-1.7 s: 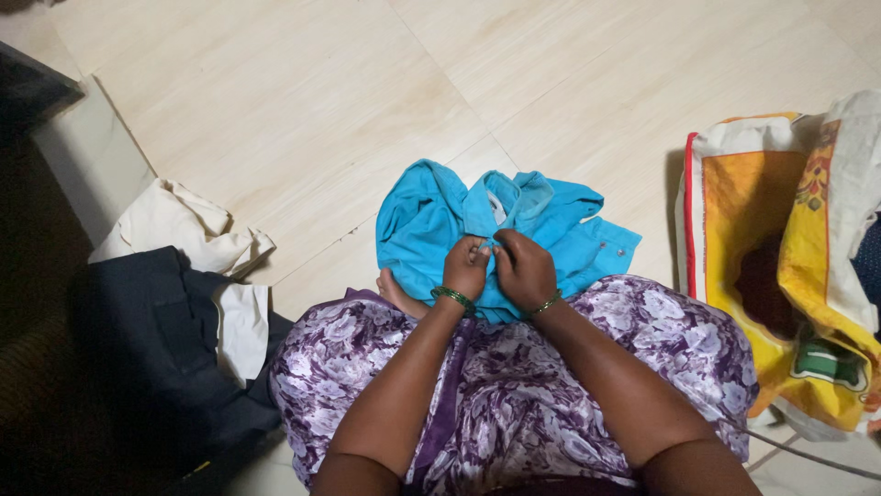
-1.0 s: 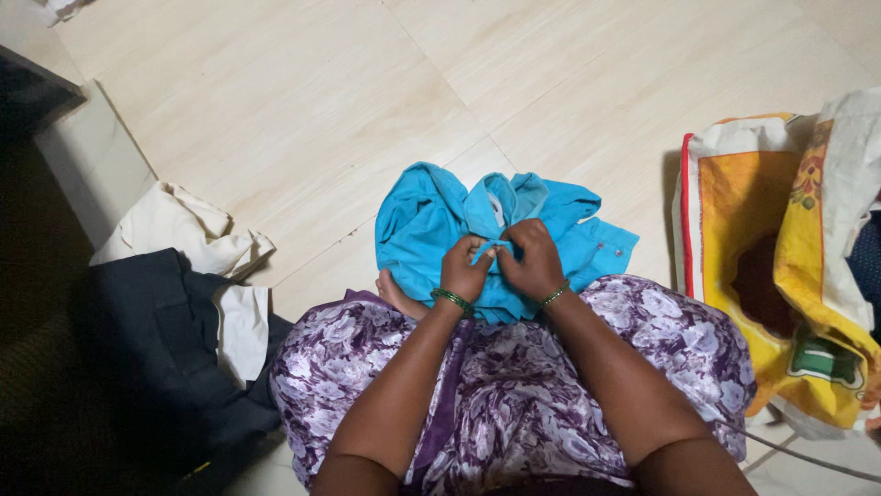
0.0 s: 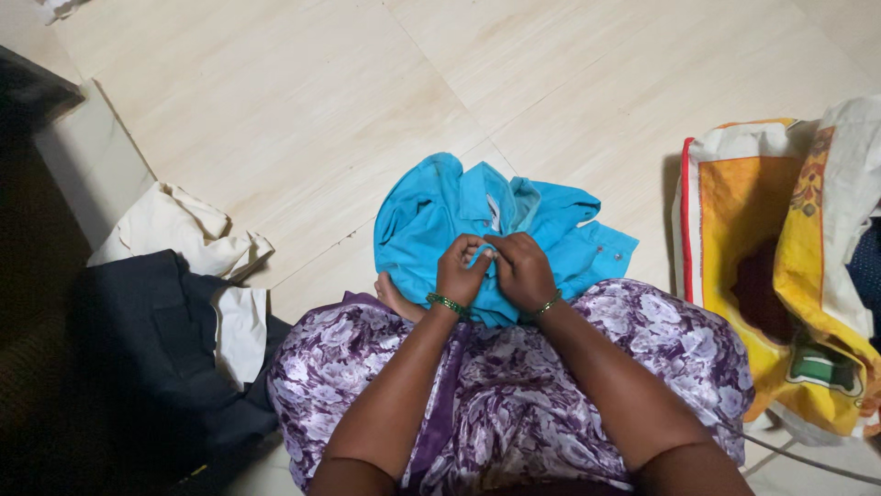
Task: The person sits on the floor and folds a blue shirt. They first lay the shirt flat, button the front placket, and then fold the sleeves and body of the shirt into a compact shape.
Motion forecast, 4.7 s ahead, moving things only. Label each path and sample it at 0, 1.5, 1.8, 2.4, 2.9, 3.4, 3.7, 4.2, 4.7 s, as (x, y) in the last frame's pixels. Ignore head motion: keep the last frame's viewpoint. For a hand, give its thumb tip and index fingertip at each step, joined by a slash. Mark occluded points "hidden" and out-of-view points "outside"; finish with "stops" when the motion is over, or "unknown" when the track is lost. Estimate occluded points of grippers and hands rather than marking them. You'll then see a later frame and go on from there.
blue button-up shirt: (491, 245) (525, 124) (505, 114) (502, 116) (514, 142) (514, 147) (514, 154) (512, 146) (511, 144)
left hand: (489, 251)/(485, 246) (357, 127)/(315, 99) (437, 232)/(414, 203) (422, 255)/(427, 238) (443, 279)/(432, 262) (469, 282)/(473, 264) (474, 305)/(469, 299) (499, 262)/(498, 252) (496, 253)/(493, 252)
right hand: (497, 253)/(488, 237) (678, 78)/(704, 29) (561, 216)/(566, 200) (558, 250)/(553, 236) (552, 234)/(556, 222) (538, 262)/(532, 255) (511, 251)/(513, 240) (500, 261)/(499, 242) (498, 257)/(499, 246)

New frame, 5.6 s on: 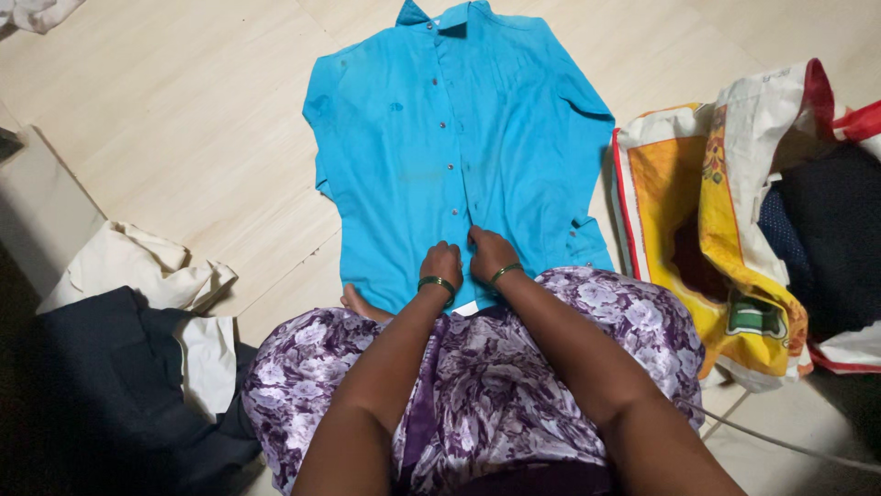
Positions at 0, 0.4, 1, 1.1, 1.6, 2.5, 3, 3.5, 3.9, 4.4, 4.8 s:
left hand: (457, 262)/(455, 259) (459, 258)/(458, 257) (462, 257)/(462, 257) (462, 256)/(462, 256) (463, 256)/(463, 254) (470, 253)/(461, 257) (464, 257)/(457, 256) (466, 256)/(465, 249) (474, 267)/(467, 256) (478, 286)/(473, 267) (476, 268)/(467, 256)
right hand: (478, 253)/(473, 241) (493, 270)/(490, 261) (474, 257)/(476, 249) (474, 255)/(475, 247) (475, 251)/(475, 242) (472, 250)/(468, 239) (474, 248)/(466, 240) (479, 257)/(475, 242) (477, 243)/(485, 233) (499, 236)/(500, 226) (493, 244)/(499, 231)

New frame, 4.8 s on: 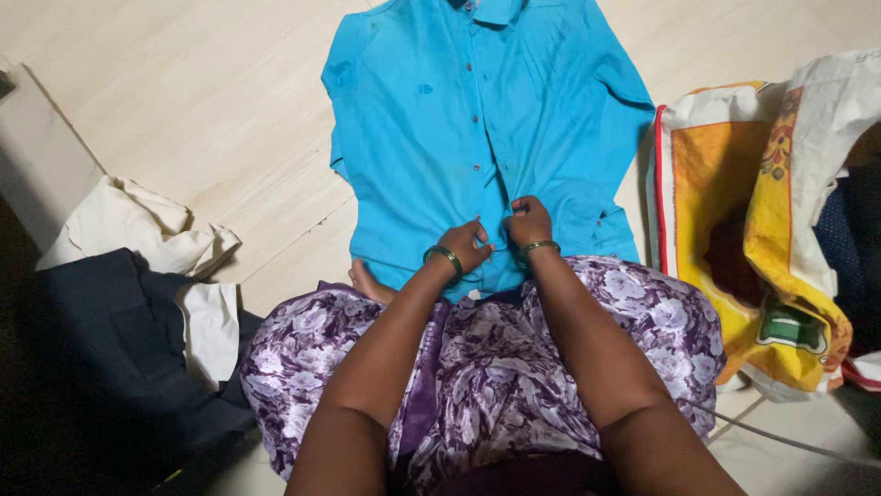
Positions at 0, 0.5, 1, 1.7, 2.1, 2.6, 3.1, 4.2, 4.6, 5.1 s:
blue button-up shirt: (485, 141) (480, 141) (480, 141) (484, 147) (473, 162) stops
left hand: (489, 247)/(480, 233) (473, 234)/(478, 218) (464, 231)/(472, 221) (469, 222)/(475, 222) (437, 253)/(441, 252) (454, 240)/(453, 239) (452, 242)/(453, 240) (465, 243)/(455, 236) (471, 262)/(465, 251) (452, 250)/(452, 244)
right hand: (508, 222)/(514, 208) (493, 225)/(501, 217) (492, 227)/(498, 218) (479, 227)/(490, 221) (447, 256)/(456, 249) (458, 242)/(469, 239) (464, 244)/(465, 236) (481, 227)/(484, 222) (470, 234)/(472, 220) (492, 236)/(488, 219)

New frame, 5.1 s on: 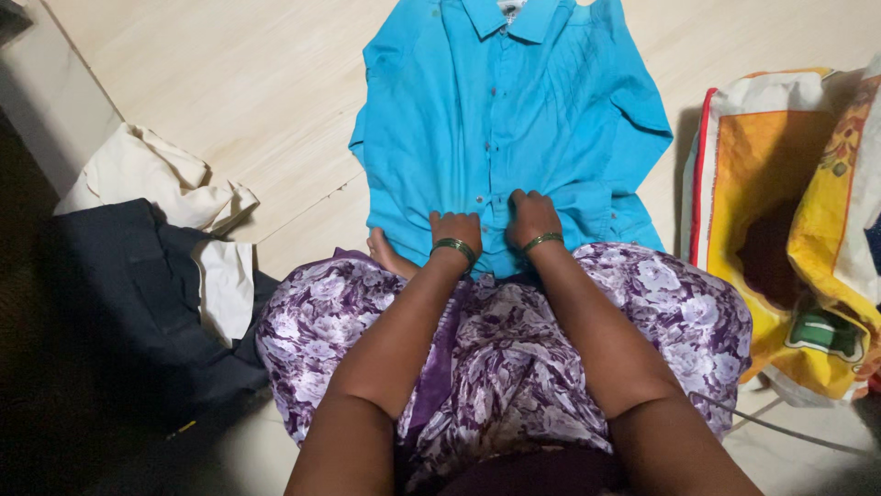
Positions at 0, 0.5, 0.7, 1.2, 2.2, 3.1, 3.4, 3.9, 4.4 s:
left hand: (474, 232)/(474, 225) (475, 221)/(472, 194) (478, 230)/(471, 198) (476, 214)/(483, 201) (475, 216)/(480, 206) (486, 204)/(484, 204) (489, 195)/(491, 195) (490, 191)/(490, 190) (493, 182)/(491, 180)
right hand: (516, 220)/(514, 202) (498, 227)/(489, 213) (501, 226)/(499, 209) (496, 223)/(492, 209) (501, 219)/(499, 199) (498, 208)/(504, 204) (506, 198)/(517, 189) (507, 193)/(517, 188) (505, 188)/(515, 173)

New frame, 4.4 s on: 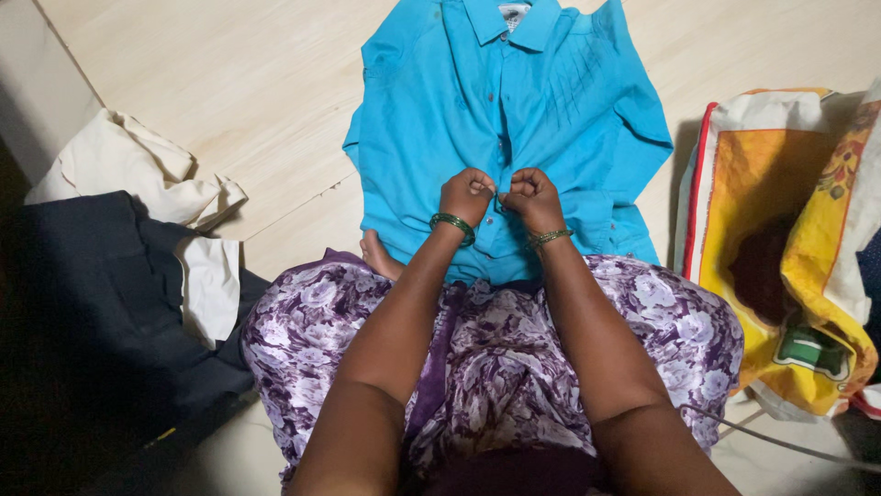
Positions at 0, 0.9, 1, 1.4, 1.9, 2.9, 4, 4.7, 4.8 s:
blue button-up shirt: (502, 139) (504, 140) (504, 139) (504, 140) (502, 141) (501, 163) stops
left hand: (491, 188)/(489, 186) (489, 194)/(487, 193) (492, 196)/(489, 196) (489, 197)/(481, 200) (493, 199)/(486, 184) (487, 204)/(488, 199) (489, 210)/(493, 210) (490, 207)/(494, 209) (490, 203)/(495, 206)
right hand: (503, 194)/(514, 179) (500, 196)/(505, 186) (500, 195)/(505, 186) (500, 198)/(502, 193) (503, 197)/(508, 192) (500, 208)/(497, 193) (515, 201)/(518, 190) (507, 203)/(511, 196) (506, 201)/(510, 194)

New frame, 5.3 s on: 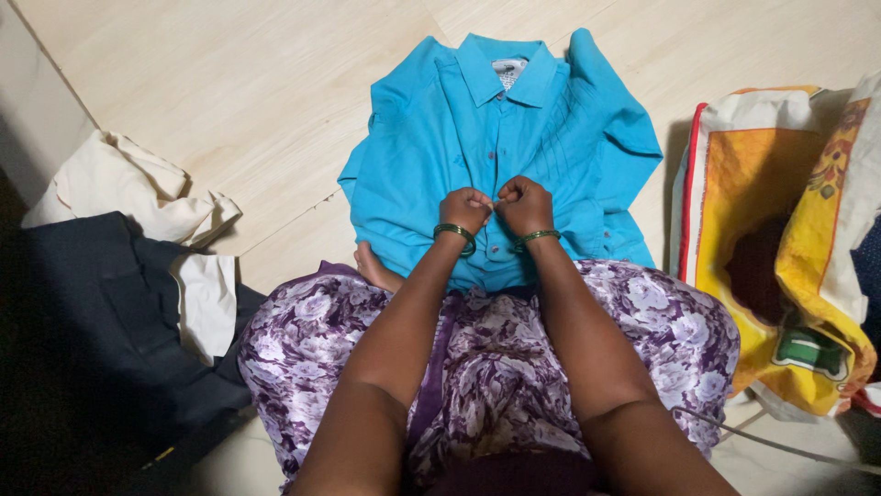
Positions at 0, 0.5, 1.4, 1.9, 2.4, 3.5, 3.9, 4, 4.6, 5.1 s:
blue button-up shirt: (496, 167) (497, 165) (497, 165) (498, 165) (497, 175) (498, 197) (498, 195) (497, 197) (487, 211) (480, 217)
left hand: (489, 206)/(488, 204) (491, 205)/(490, 203) (493, 206)/(485, 209) (494, 202)/(487, 200) (503, 227)/(497, 224) (489, 217)/(495, 213) (487, 220)/(492, 211) (490, 215)/(491, 209) (468, 247)/(466, 246) (468, 233)/(465, 231)
right hand: (499, 202)/(504, 195) (501, 206)/(502, 197) (503, 203)/(501, 200) (504, 203)/(503, 197) (514, 188)/(517, 185) (520, 198)/(522, 191) (512, 202)/(515, 189) (505, 204)/(508, 191) (482, 248)/(483, 238) (480, 233)/(482, 223)

